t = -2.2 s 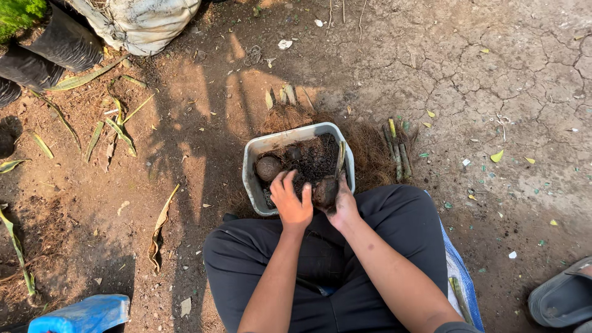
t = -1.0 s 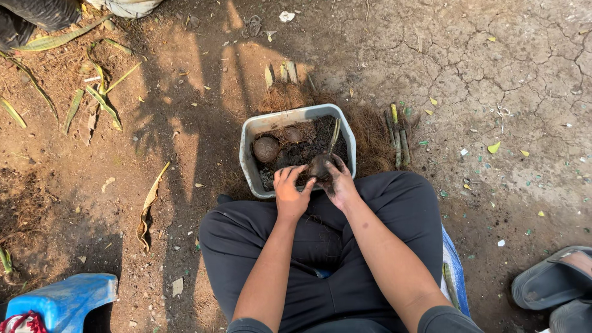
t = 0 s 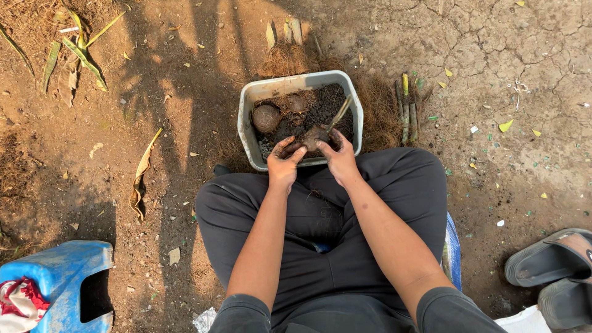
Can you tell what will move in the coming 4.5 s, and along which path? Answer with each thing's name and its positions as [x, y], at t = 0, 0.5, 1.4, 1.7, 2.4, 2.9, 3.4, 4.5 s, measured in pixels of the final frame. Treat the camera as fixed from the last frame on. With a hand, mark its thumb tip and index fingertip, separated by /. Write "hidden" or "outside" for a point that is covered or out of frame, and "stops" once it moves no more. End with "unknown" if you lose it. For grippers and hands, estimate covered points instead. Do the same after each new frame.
plant cutting with soil root ball: [315, 138] [307, 145] [283, 150] [276, 137] [276, 141] [280, 142] [288, 138] [281, 137]
left hand: [303, 150]/[295, 139] [299, 144]/[299, 139] [286, 137]/[278, 145] [289, 131]/[275, 121] [282, 133]/[271, 128] [273, 126]/[279, 127] [278, 126]/[291, 122] [278, 125]/[277, 119]
right hand: [318, 142]/[321, 130] [307, 157]/[313, 138] [317, 151]/[317, 142] [332, 133]/[330, 129] [308, 143]/[301, 133] [306, 136]/[306, 124] [291, 140]/[291, 128] [314, 139]/[316, 126]

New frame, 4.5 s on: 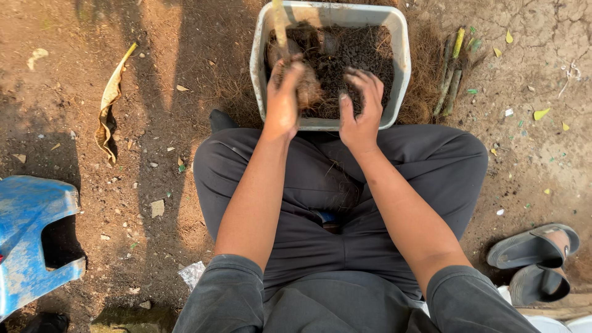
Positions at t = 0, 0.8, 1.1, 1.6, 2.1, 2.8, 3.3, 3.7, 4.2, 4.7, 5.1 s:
plant cutting with soil root ball: [298, 81] [278, 82] [280, 80] [325, 75] [324, 81] [322, 81] [322, 76] [321, 80] [320, 76] stops
left hand: [299, 65]/[295, 54] [259, 60]/[264, 56] [266, 58]/[258, 62] [331, 79]/[307, 80] [327, 86]/[310, 77] [325, 89]/[313, 81] [323, 84]/[312, 75] [328, 87]/[308, 81] [329, 86]/[322, 77] [329, 88]/[319, 74] [317, 85]/[312, 74]
right hand: [344, 93]/[349, 77] [300, 107]/[305, 74] [304, 95]/[313, 70] [355, 86]/[356, 61] [348, 90]/[358, 67] [346, 87]/[355, 63] [350, 84]/[357, 62] [345, 86]/[351, 68] [355, 81]/[363, 63] [346, 86]/[349, 71] [363, 78]/[363, 63]

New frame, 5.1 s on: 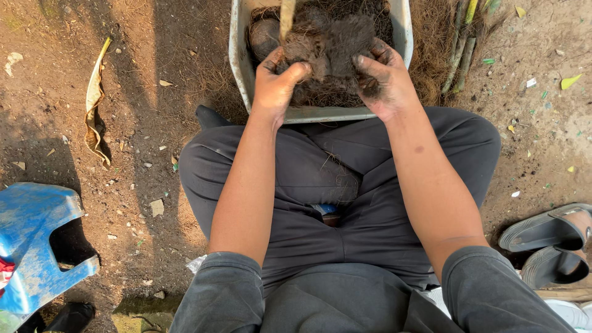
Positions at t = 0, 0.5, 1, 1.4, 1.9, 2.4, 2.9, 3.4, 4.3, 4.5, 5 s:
plant cutting with soil root ball: [307, 54] [299, 54] [303, 61] [306, 60] [306, 61] [308, 62] [311, 65] [302, 62] [319, 81] stops
left hand: [307, 67]/[303, 53] [315, 63]/[293, 54] [310, 63]/[280, 60] [324, 76]/[311, 53] [319, 68]/[310, 56] [325, 73]/[315, 56] [325, 78]/[319, 56] [312, 71]/[305, 54] [329, 87]/[328, 69] [330, 84]/[323, 62] [333, 90]/[324, 70]
right hand: [357, 57]/[357, 39] [349, 59]/[359, 37] [347, 57]/[355, 38] [343, 61]/[353, 35] [330, 72]/[330, 60] [336, 67]/[347, 38] [336, 69]/[348, 45] [352, 62]/[364, 39] [351, 69]/[357, 23] [352, 66]/[360, 18] [349, 87]/[357, 23]

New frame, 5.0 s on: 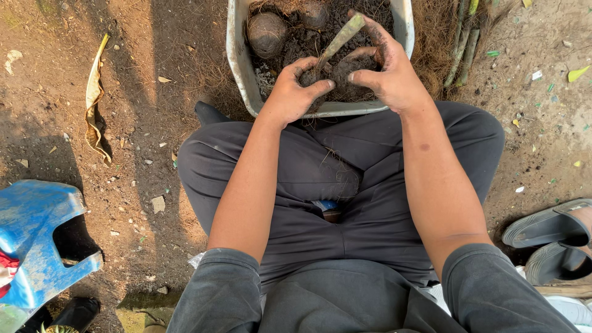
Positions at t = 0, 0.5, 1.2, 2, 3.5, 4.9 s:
plant cutting with soil root ball: [320, 76] [327, 80] [318, 73] [309, 72] [326, 86] [334, 156]
left hand: [333, 85]/[324, 64] [338, 95]/[327, 64] [320, 76]/[307, 61] [306, 62]/[286, 48] [316, 61]/[323, 50] [301, 119]/[328, 108]
right hand: [349, 81]/[357, 15] [355, 82]/[358, 13] [342, 77]/[351, 14] [339, 81]/[342, 27] [342, 79]/[371, 27] [331, 208]/[327, 156]

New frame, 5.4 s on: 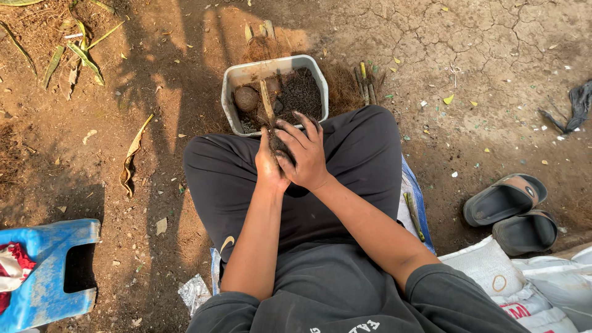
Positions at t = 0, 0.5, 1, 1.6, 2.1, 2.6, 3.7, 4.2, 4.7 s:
plant cutting with soil root ball: [284, 141] [282, 147] [282, 142] [279, 132] [270, 130] [265, 132] stops
left hand: [263, 130]/[282, 125] [262, 130]/[281, 127] [269, 133]/[285, 126] [268, 123]/[281, 121] [263, 127]/[276, 124] [248, 129]/[268, 124] [240, 141]/[274, 136] [239, 134]/[277, 131] [236, 136]/[265, 127]
right hand: [277, 152]/[278, 129] [276, 157]/[272, 137] [279, 154]/[273, 132] [276, 138]/[272, 124] [266, 135]/[264, 114] [260, 137]/[259, 123] [257, 143]/[261, 129] [264, 145]/[263, 128] [256, 145]/[254, 119]

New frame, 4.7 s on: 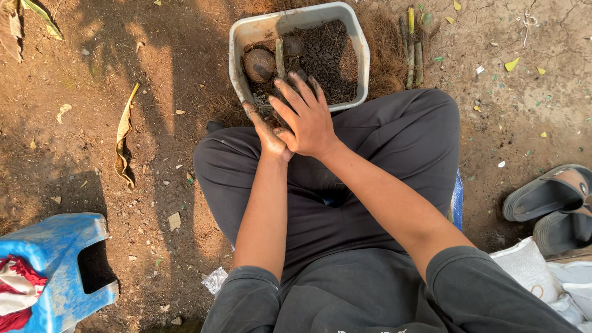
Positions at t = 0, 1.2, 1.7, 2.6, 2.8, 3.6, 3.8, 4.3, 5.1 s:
plant cutting with soil root ball: [285, 111] [293, 106] [286, 108] [293, 110] [304, 113] [294, 103] stops
left hand: [246, 109]/[280, 94] [281, 94]/[297, 87] [278, 97]/[290, 91] [253, 100]/[266, 79] [264, 99]/[274, 79] [266, 100]/[268, 83] [270, 98]/[272, 83] [262, 99]/[267, 85] [270, 97]/[270, 88]
right hand: [277, 132]/[273, 98] [287, 112]/[284, 87] [292, 108]/[293, 76] [312, 86]/[292, 95] [308, 87]/[294, 95] [295, 94]/[289, 83] [294, 100]/[290, 86] [294, 113]/[289, 87] [296, 114]/[291, 89]

